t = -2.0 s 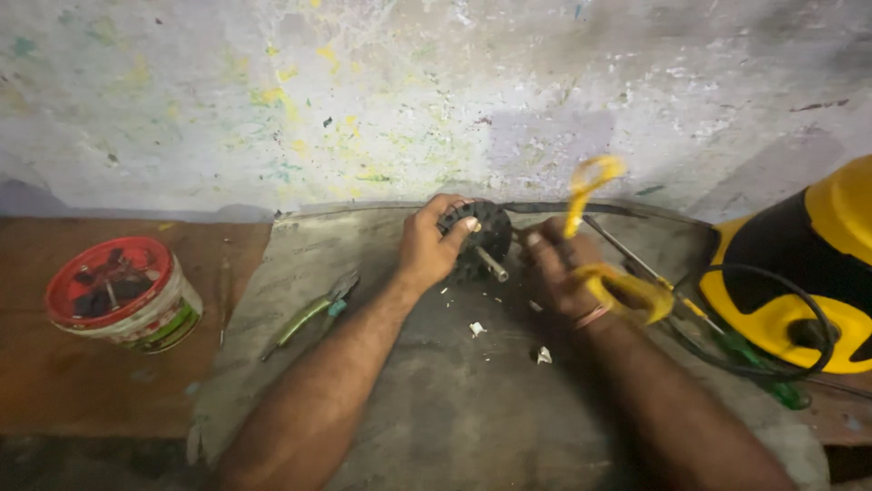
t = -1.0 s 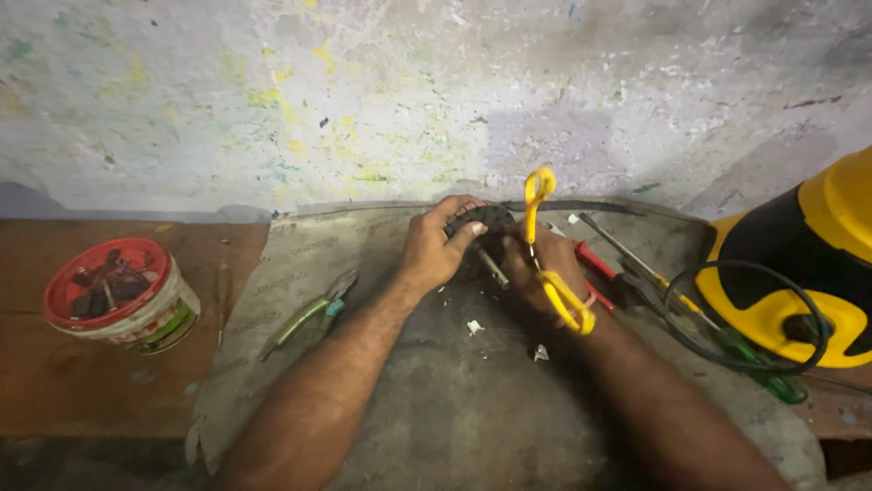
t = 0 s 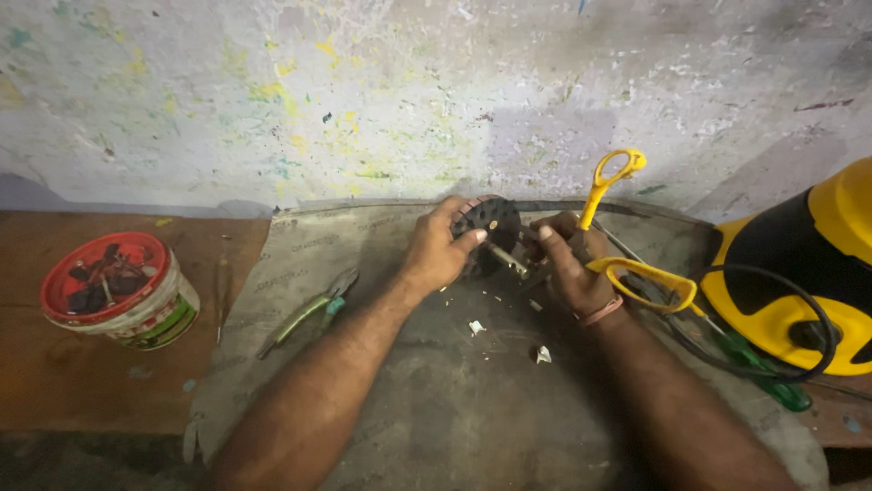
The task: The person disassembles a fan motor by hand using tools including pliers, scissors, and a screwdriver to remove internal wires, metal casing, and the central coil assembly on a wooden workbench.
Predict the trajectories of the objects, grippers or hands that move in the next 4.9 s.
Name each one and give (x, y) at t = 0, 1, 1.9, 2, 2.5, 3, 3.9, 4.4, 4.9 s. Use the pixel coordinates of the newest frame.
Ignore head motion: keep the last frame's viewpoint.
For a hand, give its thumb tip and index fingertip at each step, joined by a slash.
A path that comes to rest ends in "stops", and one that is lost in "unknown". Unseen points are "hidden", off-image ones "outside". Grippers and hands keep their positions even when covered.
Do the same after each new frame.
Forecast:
round slotted metal stator with shaft: (486, 236) (477, 239) (477, 239) (478, 239) (474, 239) (472, 240) (476, 238) (471, 239) (463, 247)
yellow-handled scissors: (587, 255) (579, 253) (583, 257) (570, 259) (597, 254) (604, 255) (596, 262) (669, 229) (570, 261)
left hand: (480, 235)/(468, 205) (472, 223)/(468, 199) (471, 223)/(467, 197) (472, 224)/(468, 199) (469, 223)/(465, 200) (466, 222)/(459, 200) (474, 223)/(464, 204) (468, 216)/(457, 203) (452, 211)/(451, 210)
right hand: (546, 232)/(536, 231) (520, 237)/(511, 236) (525, 239)/(513, 238) (519, 241)/(511, 237) (525, 238)/(512, 237) (543, 233)/(534, 223) (521, 239)/(511, 231) (603, 212)/(587, 215) (543, 250)/(567, 220)

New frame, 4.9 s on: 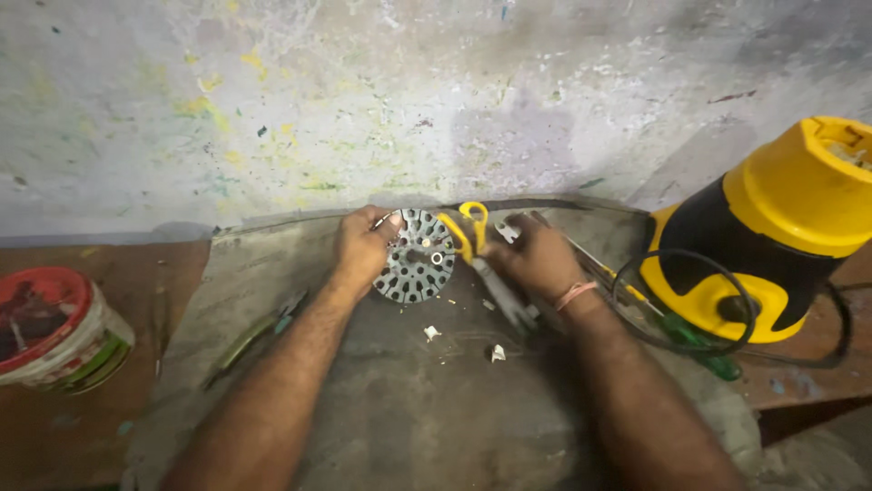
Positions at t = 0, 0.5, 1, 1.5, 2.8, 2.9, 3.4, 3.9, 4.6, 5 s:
yellow-handled scissors: (480, 263) (424, 262) stops
long green-handled screwdriver: (638, 296) (633, 289) (623, 267) (590, 304) (582, 323) (580, 322) (579, 326) stops
left hand: (400, 221)/(399, 221) (400, 236)/(397, 206) (394, 226)/(388, 206) (408, 227)/(389, 220) stops
right hand: (490, 252)/(510, 221) (575, 232)/(579, 229) (571, 206)/(571, 193) (482, 277)/(461, 259) (472, 291)/(449, 262) (471, 290)/(450, 261) (466, 287)/(443, 264) (457, 288)/(445, 272) (459, 286)/(444, 269) (457, 287)/(443, 265)

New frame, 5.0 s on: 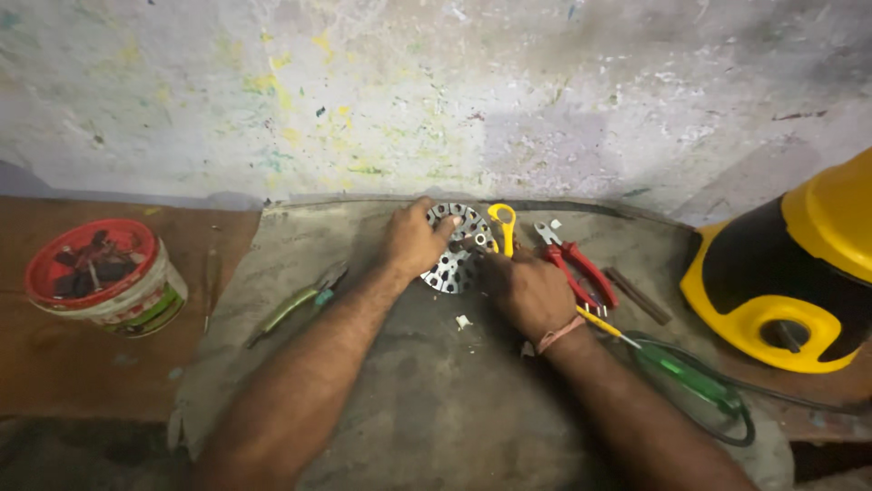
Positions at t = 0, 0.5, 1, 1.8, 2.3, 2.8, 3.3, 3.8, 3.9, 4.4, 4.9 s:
long green-handled screwdriver: (616, 333) (620, 333) (619, 328) (616, 331) (667, 320) stops
small thin tester screwdriver: (211, 278) (211, 278) (211, 278) (211, 278) (211, 278) (211, 278) (211, 278) (211, 278) (212, 270) (342, 276) (510, 284)
left hand: (456, 220)/(432, 202) (456, 221)/(435, 205) (457, 219)/(432, 202) (455, 218)/(432, 203) (427, 198)/(408, 183) (251, 275)/(249, 277) (277, 289)/(273, 278) (252, 310)/(241, 303) (237, 289)/(231, 289) (395, 314)/(410, 267) (457, 249)/(444, 237)
right hand: (496, 280)/(484, 256) (497, 279)/(487, 252) (495, 273)/(485, 249) (494, 278)/(488, 253) (549, 253)/(570, 216) (552, 243)/(561, 226) (550, 249)/(561, 233) (544, 250)/(557, 237) (544, 247)/(555, 233) (537, 254)/(526, 241) (548, 291)/(530, 284)

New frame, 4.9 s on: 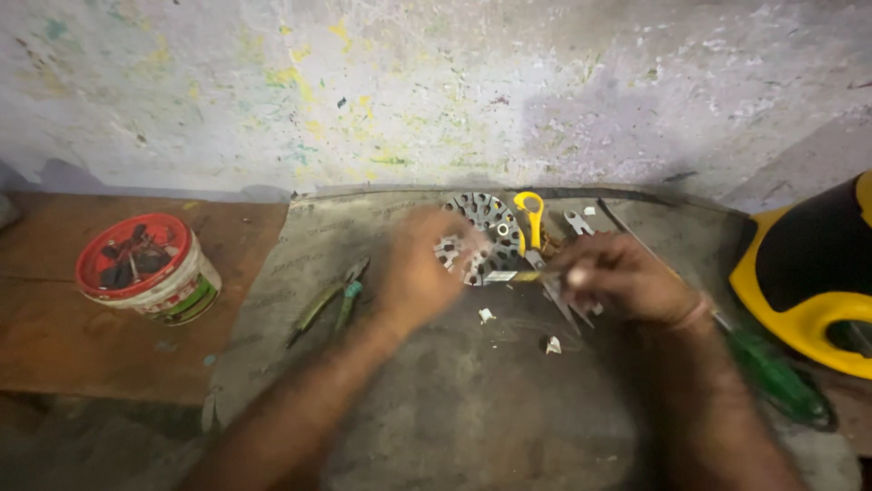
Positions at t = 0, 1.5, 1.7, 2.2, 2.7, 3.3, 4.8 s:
small thin tester screwdriver: (525, 276) hidden (510, 246) (503, 240) (497, 239) (498, 243) (488, 225)
left hand: (473, 238)/(461, 226) (475, 198)/(455, 191) stops
right hand: (571, 282)/(553, 274) (523, 278)/(516, 250) (525, 259)/(526, 244) (530, 258)/(525, 244) (526, 260)/(519, 246) (520, 268)/(517, 255) (507, 223)/(508, 215)

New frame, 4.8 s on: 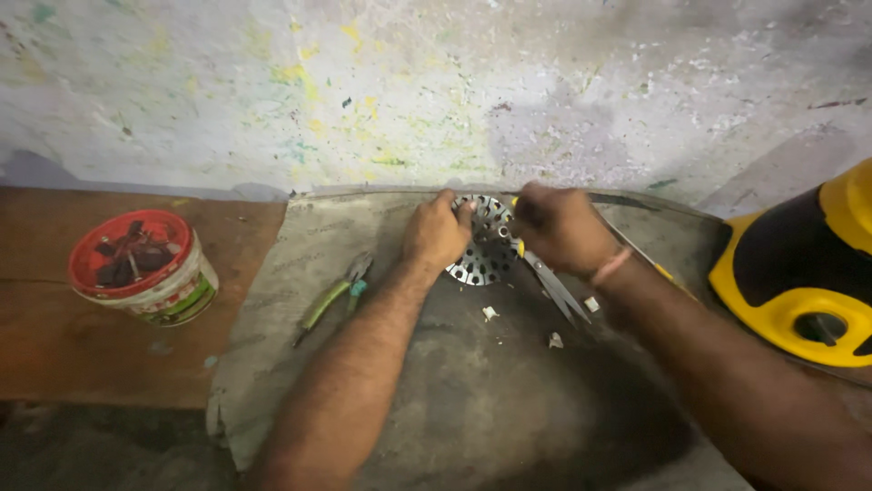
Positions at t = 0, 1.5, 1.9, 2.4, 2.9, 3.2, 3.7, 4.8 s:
right hand: (514, 225)/(515, 217) (524, 261)/(511, 237) (516, 261)/(507, 236) (521, 249)/(510, 221) (517, 257)/(505, 232) (521, 248)/(511, 223) (516, 254)/(504, 233) (523, 246)/(510, 225)

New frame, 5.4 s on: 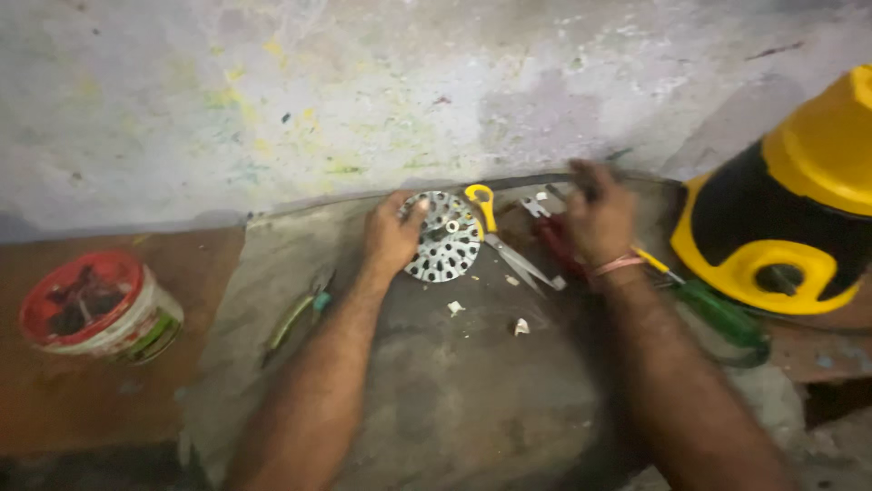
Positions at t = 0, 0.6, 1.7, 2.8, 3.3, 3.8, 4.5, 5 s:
round slotted metal stator with shaft: (440, 236) (440, 235) (412, 234) (434, 240) stops
yellow-handled scissors: (492, 240) (488, 234) (545, 220) (516, 235) (524, 233) (524, 236) (528, 247) (534, 251)
small thin tester screwdriver: (523, 220) (577, 212) stops
left hand: (424, 205)/(413, 197) (413, 197)/(400, 189) (494, 226)/(510, 206) (416, 194)/(405, 199) stops
right hand: (568, 193)/(570, 169) (515, 263)/(516, 236) (564, 241)/(542, 218) (477, 234)/(465, 208) (474, 238)/(480, 230) (478, 236)/(484, 228) (478, 243)/(477, 231) (476, 242)/(477, 235)

